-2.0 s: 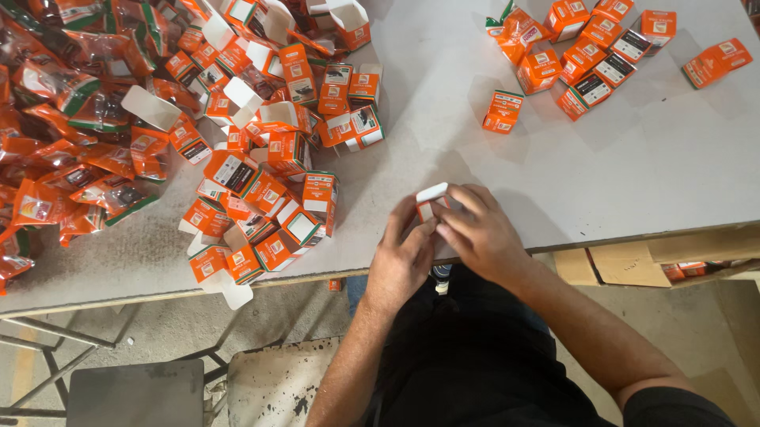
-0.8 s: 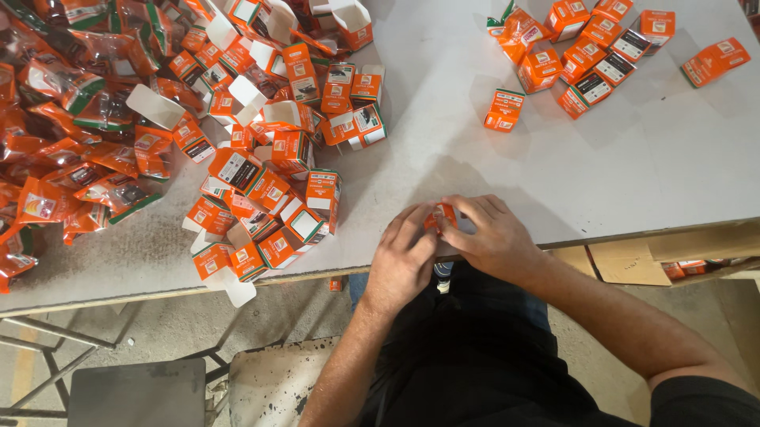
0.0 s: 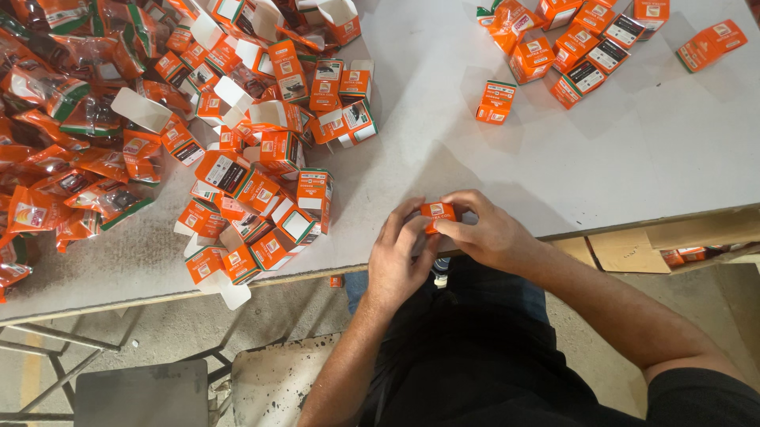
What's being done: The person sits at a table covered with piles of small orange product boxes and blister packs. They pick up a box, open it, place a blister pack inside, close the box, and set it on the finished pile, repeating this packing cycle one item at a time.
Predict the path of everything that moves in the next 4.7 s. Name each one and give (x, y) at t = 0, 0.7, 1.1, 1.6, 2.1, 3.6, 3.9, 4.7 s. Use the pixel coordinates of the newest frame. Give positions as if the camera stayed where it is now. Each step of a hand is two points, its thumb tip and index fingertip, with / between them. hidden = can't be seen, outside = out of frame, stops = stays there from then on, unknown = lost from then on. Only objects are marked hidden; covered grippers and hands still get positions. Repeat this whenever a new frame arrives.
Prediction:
small orange box: (437, 216) (438, 214) (452, 191) (487, 37) stops
small orange box: (356, 79) (356, 79) (356, 79) (356, 79) (356, 79) (356, 79) (443, 143) (427, 216)
small orange box: (346, 123) (346, 123) (346, 123) (346, 123) (345, 116) (367, 157) (352, 196) (352, 196)
left hand: (435, 239)/(425, 218) (422, 249)/(424, 235) (415, 238)/(435, 211) (388, 160)/(392, 122) (409, 176)/(402, 143) (389, 194)/(377, 159) (436, 167)/(473, 140) (422, 218)/(414, 204)
right hand: (447, 235)/(437, 221) (450, 238)/(439, 228) (461, 211)/(452, 199) (355, 2)/outside outside (458, 228)/(453, 192) (460, 259)/(447, 232) (439, 223)/(448, 191)

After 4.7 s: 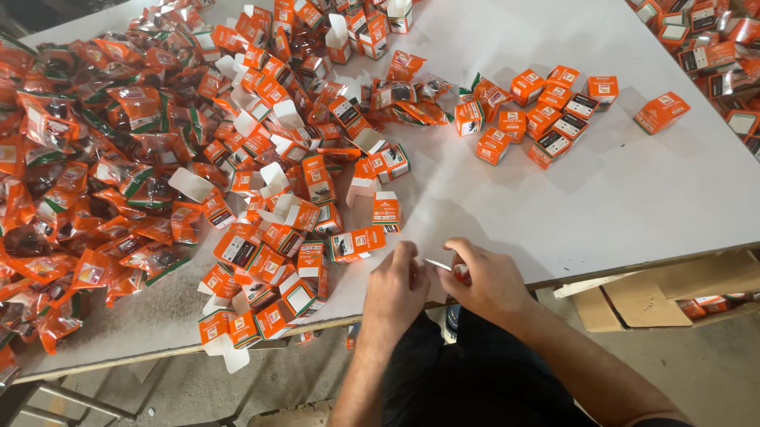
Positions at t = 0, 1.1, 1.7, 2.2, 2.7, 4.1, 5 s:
small orange box: (430, 268) (430, 256) (430, 257) (430, 251) (432, 250) (434, 260) (454, 237)
orange and clear blister pack: (461, 272) (481, 257) (436, 264) (434, 254) (436, 252) hidden hidden
left hand: (423, 269)/(415, 257) (439, 274)/(419, 240) (438, 276)/(428, 248) (443, 273)/(426, 246) (437, 275)/(431, 255) (438, 276)/(415, 255) (433, 284)/(439, 262)
right hand: (440, 274)/(446, 244) (474, 277)/(486, 235) (442, 280)/(435, 250) (438, 259)/(435, 247) (444, 267)/(440, 237) (439, 270)/(430, 255) (469, 251)/(460, 238)

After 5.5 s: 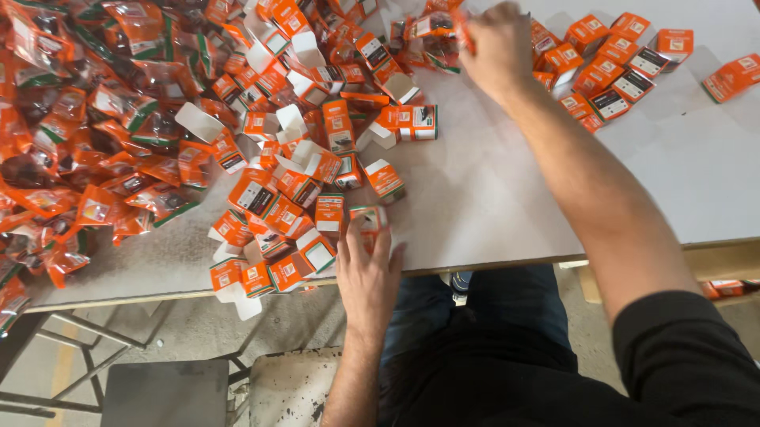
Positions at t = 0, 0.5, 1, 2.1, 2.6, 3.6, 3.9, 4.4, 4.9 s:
small orange box: (368, 222) (441, 203) (472, 236) (461, 237) (455, 224) (463, 231) (466, 227) (462, 225) (463, 234)
orange and clear blister pack: (464, 33) (479, 133) (493, 235) (485, 233) (459, 229) (462, 239) hidden hidden hidden
left hand: (396, 243)/(382, 233) (418, 215)/(422, 196) (465, 246)/(470, 225) (466, 271)/(446, 234) (459, 258)/(449, 210) (461, 254)/(451, 225) (461, 255)/(462, 225) (467, 252)/(465, 231) (466, 252)/(443, 235)
right hand: (460, 35)/(465, 31) (485, 212)/(491, 166) (477, 243)/(478, 213) (474, 229)/(478, 216) (455, 246)/(463, 224) (466, 239)/(462, 236) (474, 236)/(476, 221) (474, 235)/(473, 214) (470, 248)/(463, 230)

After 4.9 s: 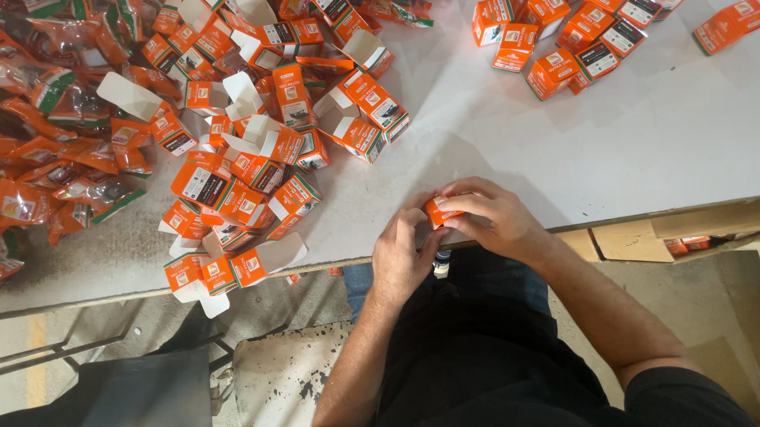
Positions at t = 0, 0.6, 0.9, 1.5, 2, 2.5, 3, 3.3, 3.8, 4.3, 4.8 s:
small orange box: (442, 211) (508, 88) (515, 66) stops
small orange box: (359, 138) (359, 138) (344, 135) (408, 169) (444, 201) (426, 187) (443, 193) (437, 189) (439, 188) (441, 200) (330, 306)
small orange box: (375, 103) (375, 103) (386, 107) (423, 144) (369, 153) stops
orange and clear blister pack: hidden hidden (406, 1) (466, 188) (464, 198) (467, 173) (484, 177) (442, 197) (445, 194) (455, 198) (474, 177)
left hand: (446, 228)/(421, 213) (403, 201)/(414, 162) (416, 160)/(399, 130) (409, 188)/(405, 157) (431, 209)/(425, 172) (412, 216)/(412, 199) (446, 214)/(430, 180) (442, 220)/(430, 179) (445, 216)/(436, 186) (448, 226)/(435, 203) (351, 320)/(341, 326)
right hand: (450, 224)/(442, 206) (500, 113)/(494, 92) outside (452, 198)/(462, 154) (444, 196)/(433, 176) (448, 170)/(447, 156) (475, 195)/(485, 165) (444, 214)/(442, 184) (448, 185)/(442, 172) (459, 209)/(457, 179) (483, 184)/(487, 172)

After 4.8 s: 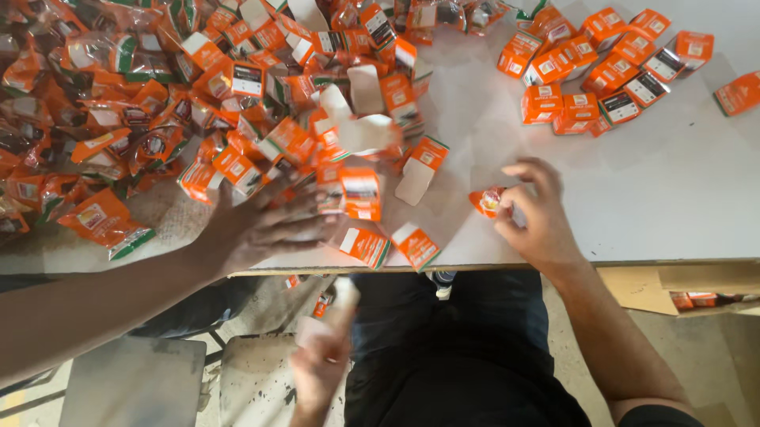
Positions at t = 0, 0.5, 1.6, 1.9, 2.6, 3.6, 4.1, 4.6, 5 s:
small orange box: hidden hidden (381, 282) (374, 267) (440, 230) (452, 238) (461, 250) (449, 211) (441, 211)
orange and clear blister pack: (490, 203) hidden (492, 41) (445, 239) (456, 229) (474, 243) (491, 247) (515, 184) (463, 227)
left hand: (350, 328)/(340, 333) (388, 339)/(373, 294) (385, 229)/(318, 167) (408, 271)/(394, 244) (446, 257)/(439, 218) (438, 258)/(461, 223) (435, 276)/(442, 262) (454, 229)/(437, 214) (446, 243)/(441, 195)
right hand: (498, 210)/(504, 199) (452, 294)/(444, 276) (463, 18)/(472, 3) (433, 236)/(431, 220) (447, 240)/(456, 229) (457, 241)/(456, 220) (473, 243)/(471, 222) (492, 185)/(496, 173) (475, 245)/(467, 216)

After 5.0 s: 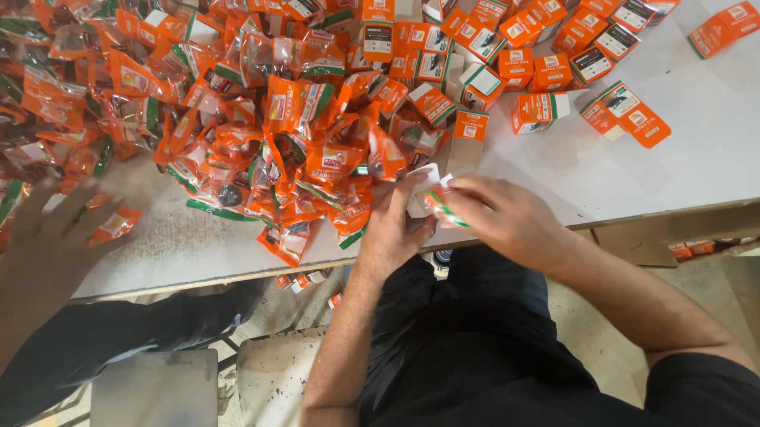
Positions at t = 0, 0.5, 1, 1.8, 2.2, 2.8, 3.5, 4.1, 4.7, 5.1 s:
small orange box: (424, 193) (433, 188) (434, 190) (435, 190) (442, 206) (445, 204) (471, 205) (555, 108) stops
orange and clear blister pack: hidden hidden hidden hidden hidden hidden hidden (448, 155) (511, 198) (473, 204)
small orange box: hidden hidden hidden hidden hidden hidden hidden hidden (386, 42) (443, 197)
left hand: (433, 224)/(422, 177) (439, 214)/(427, 189) (436, 221)/(427, 194) (435, 215)/(435, 198) (434, 224)/(419, 216) (436, 229)/(435, 213) (445, 245)/(453, 220) (435, 179)/(439, 162) (410, 83)/(415, 75) (438, 215)/(461, 189)
right hand: (460, 223)/(447, 195) (447, 196)/(440, 186) (440, 200)/(444, 194) (448, 209)/(443, 194) (456, 219)/(439, 200) (456, 222)/(444, 208) (480, 228)/(469, 208) (464, 179)/(473, 138) (506, 171)/(490, 178) (459, 207)/(463, 186)

